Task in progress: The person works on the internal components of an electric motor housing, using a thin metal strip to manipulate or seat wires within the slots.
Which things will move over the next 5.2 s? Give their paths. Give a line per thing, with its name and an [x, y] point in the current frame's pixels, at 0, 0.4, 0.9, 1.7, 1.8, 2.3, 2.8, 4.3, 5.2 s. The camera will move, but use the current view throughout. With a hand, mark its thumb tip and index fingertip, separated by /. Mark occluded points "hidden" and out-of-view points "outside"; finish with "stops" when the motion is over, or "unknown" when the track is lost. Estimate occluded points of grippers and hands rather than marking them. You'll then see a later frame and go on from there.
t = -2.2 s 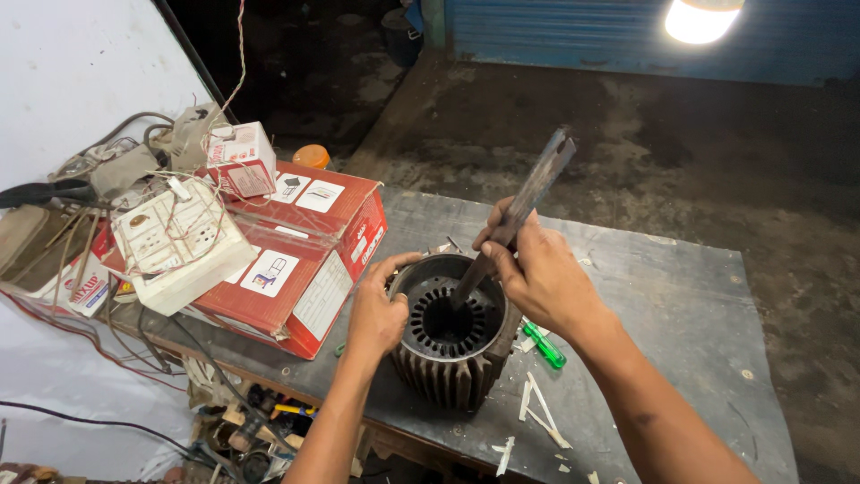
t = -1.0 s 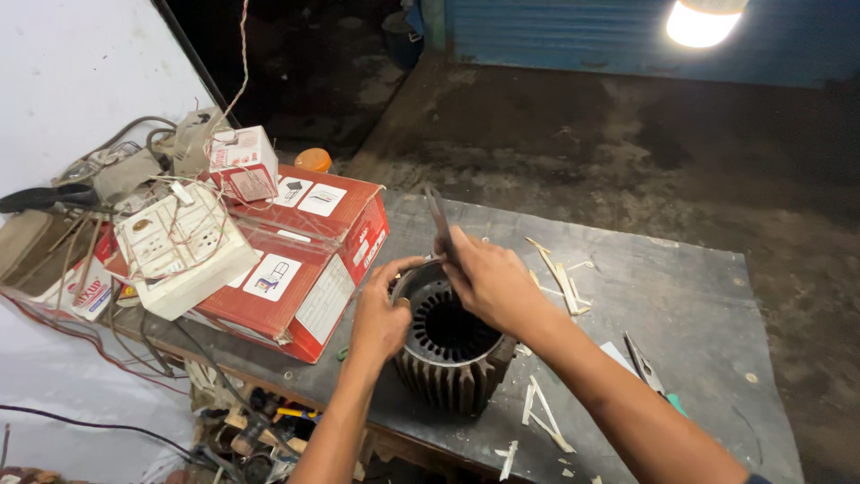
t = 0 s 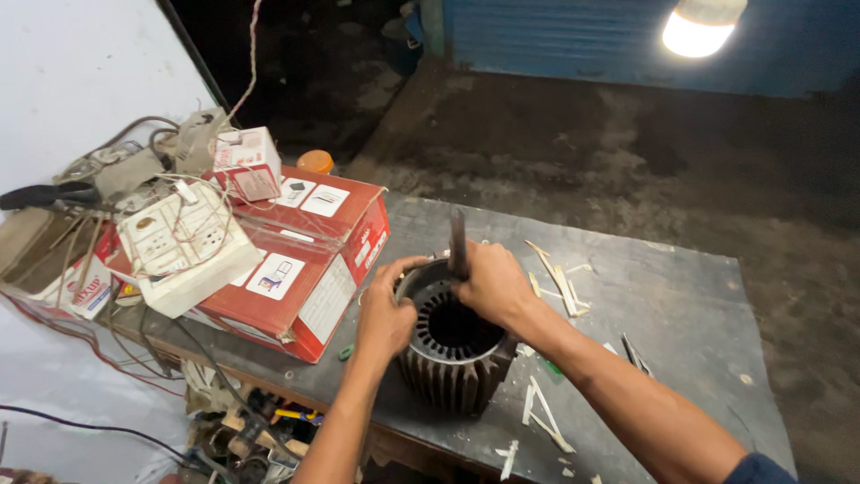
flat metal strip (saw blade): [458, 255] [456, 260] [450, 269] [458, 250] [462, 240] [473, 224] [513, 145] [564, 197] [461, 254]
left hand: [402, 305]/[423, 258] [401, 306]/[423, 261] [400, 308]/[423, 262] [401, 307]/[424, 265] [403, 308]/[424, 266] [403, 309]/[424, 266] [401, 305]/[421, 263] [412, 329]/[398, 279] [401, 314]/[396, 277]
right hand: [456, 284]/[456, 263] [450, 277]/[452, 255] [453, 284]/[450, 252] [449, 261]/[454, 239] [457, 263]/[461, 243] [457, 248]/[466, 237] [497, 162]/[509, 150] [531, 196]/[525, 187] [454, 271]/[456, 256]

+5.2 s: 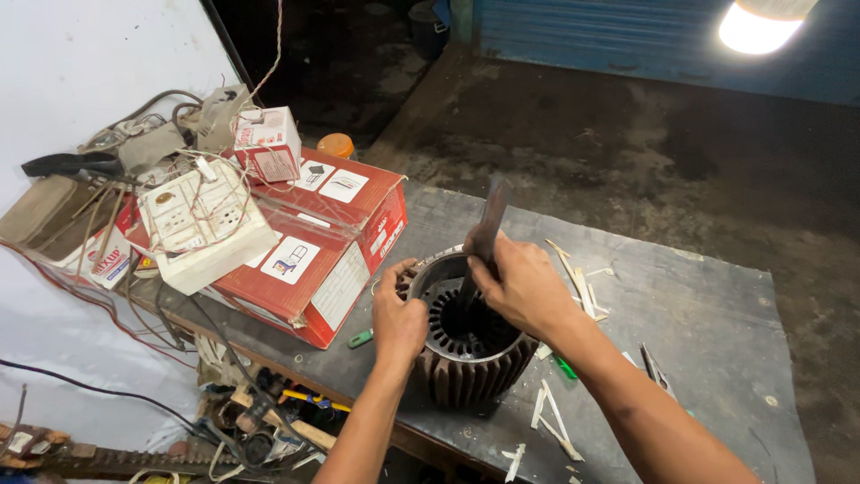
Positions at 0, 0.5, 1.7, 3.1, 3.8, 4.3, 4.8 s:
flat metal strip (saw blade): [481, 245] [460, 238] [455, 257] [549, 239] [594, 230] [625, 236] [544, 249]
right hand: [473, 262]/[476, 246] [457, 261]/[457, 247] [448, 271]/[456, 257] [528, 251]/[540, 247] [559, 234]/[572, 229] [596, 222]/[616, 217] [539, 246]/[525, 232]

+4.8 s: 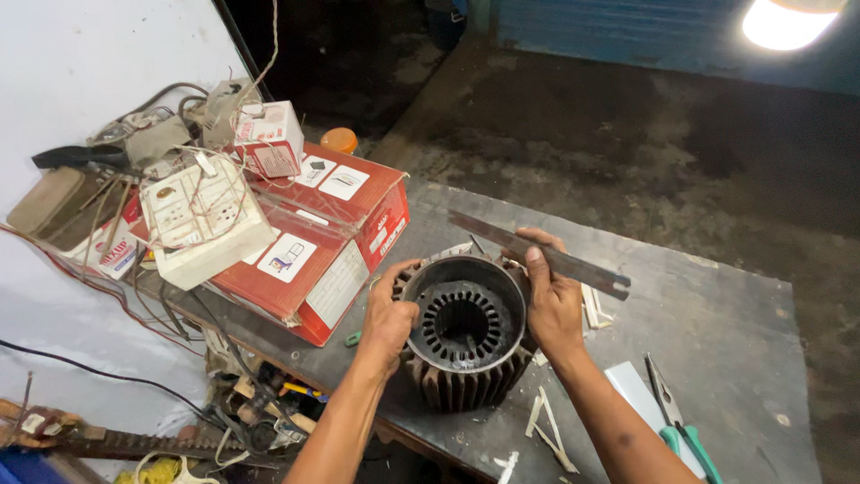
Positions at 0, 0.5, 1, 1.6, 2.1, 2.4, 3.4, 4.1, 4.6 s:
flat metal strip (saw blade): [537, 253] [569, 284] [587, 290] [534, 218] [532, 222] [553, 239] [559, 252] [499, 222] [520, 226]
left hand: [412, 315]/[420, 265] [425, 302]/[450, 251] [433, 297]/[466, 250] [422, 314]/[416, 276] [419, 316]/[414, 275] [414, 300]/[425, 263] [413, 274]/[428, 257] [423, 316]/[406, 263] [420, 305]/[409, 257]
right hand: [532, 250]/[519, 234] [561, 280]/[554, 264] [582, 288]/[569, 269] [534, 218]/[512, 195] [541, 216]/[513, 200] [554, 235]/[530, 217] [549, 251]/[525, 233] [505, 220]/[478, 218] [522, 221]/[495, 216]

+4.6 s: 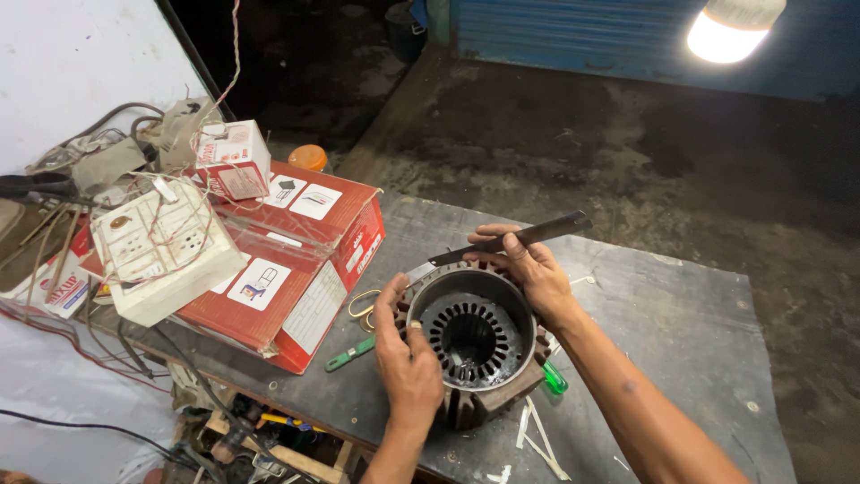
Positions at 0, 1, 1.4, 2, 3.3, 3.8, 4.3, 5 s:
flat metal strip (saw blade): [508, 241] [556, 273] [502, 243] [498, 232] [542, 259] [549, 269] [503, 242] [524, 246]
left hand: [412, 325]/[399, 277] [422, 298]/[407, 242] [417, 315]/[402, 278] [414, 341]/[396, 302] [408, 304]/[405, 265] [405, 278]/[403, 243] [408, 325]/[398, 286] [412, 328]/[406, 283]
right hand: [511, 235]/[482, 231] [550, 266]/[525, 250] [510, 237]/[482, 237] [484, 238]/[462, 249] [525, 256]/[501, 259] [535, 267]/[510, 265] [499, 240]/[473, 244] [517, 248]/[490, 250]

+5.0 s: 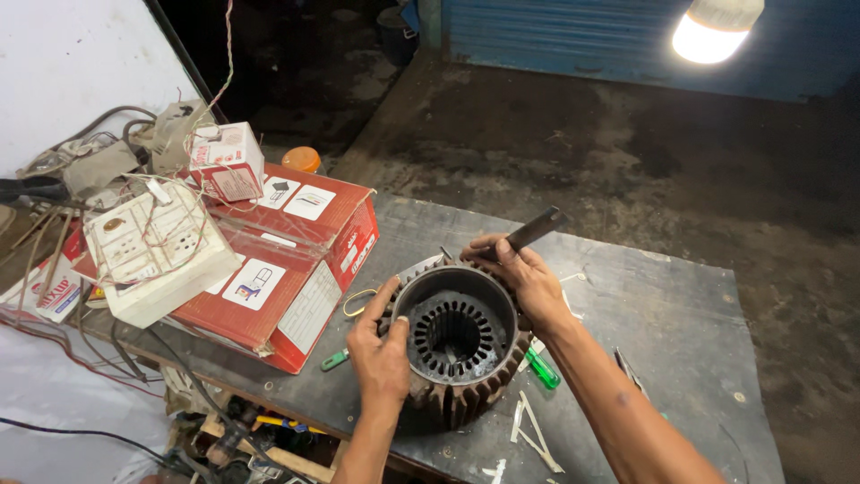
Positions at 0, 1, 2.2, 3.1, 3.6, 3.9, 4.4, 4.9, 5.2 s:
flat metal strip (saw blade): [511, 241] [515, 243] [467, 243] [464, 271] [470, 266] [468, 262] [479, 245] [470, 265] [468, 266]
right hand: [503, 243]/[478, 245] [502, 235]/[490, 258] [454, 263]/[458, 259] [463, 308]/[464, 276] [461, 295]/[464, 263] [463, 296]/[463, 265] [459, 283]/[467, 247] [459, 294]/[466, 257] [459, 293]/[464, 256]

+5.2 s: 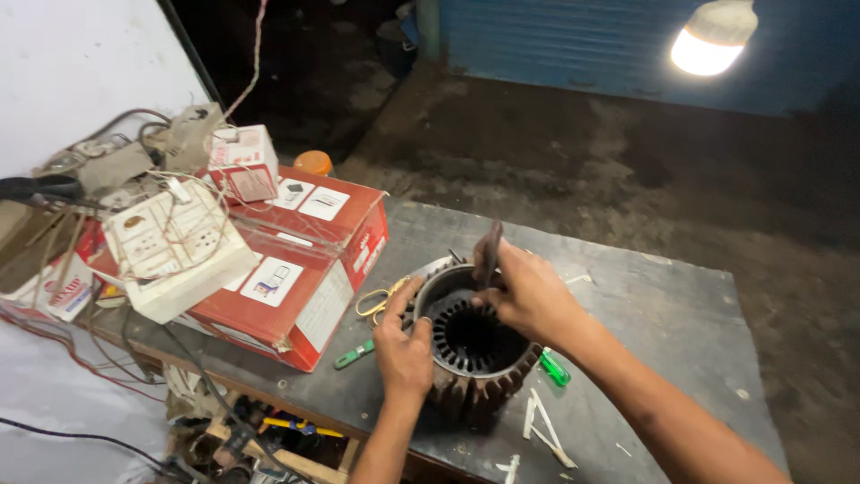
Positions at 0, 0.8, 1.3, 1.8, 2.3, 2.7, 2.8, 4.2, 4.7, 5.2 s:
flat metal strip (saw blade): [488, 265] [495, 252] [485, 260] [488, 265] [516, 249] [592, 243] [596, 241] [513, 252] [503, 261] [492, 277]
left hand: [421, 322]/[417, 281] [420, 322]/[416, 279] [419, 321]/[416, 278] [418, 322]/[417, 278] [419, 322]/[415, 282] [421, 322]/[418, 282] [420, 323]/[417, 281] [421, 322]/[417, 280] [420, 322]/[413, 280] [443, 347]/[403, 300]
right hand: [478, 292]/[484, 255] [481, 292]/[490, 258] [475, 293]/[484, 260] [472, 288]/[485, 254] [498, 266]/[519, 228] [562, 266]/[585, 209] [566, 265]/[588, 207] [502, 275]/[500, 202] [487, 272]/[493, 250] [495, 262]/[481, 269]

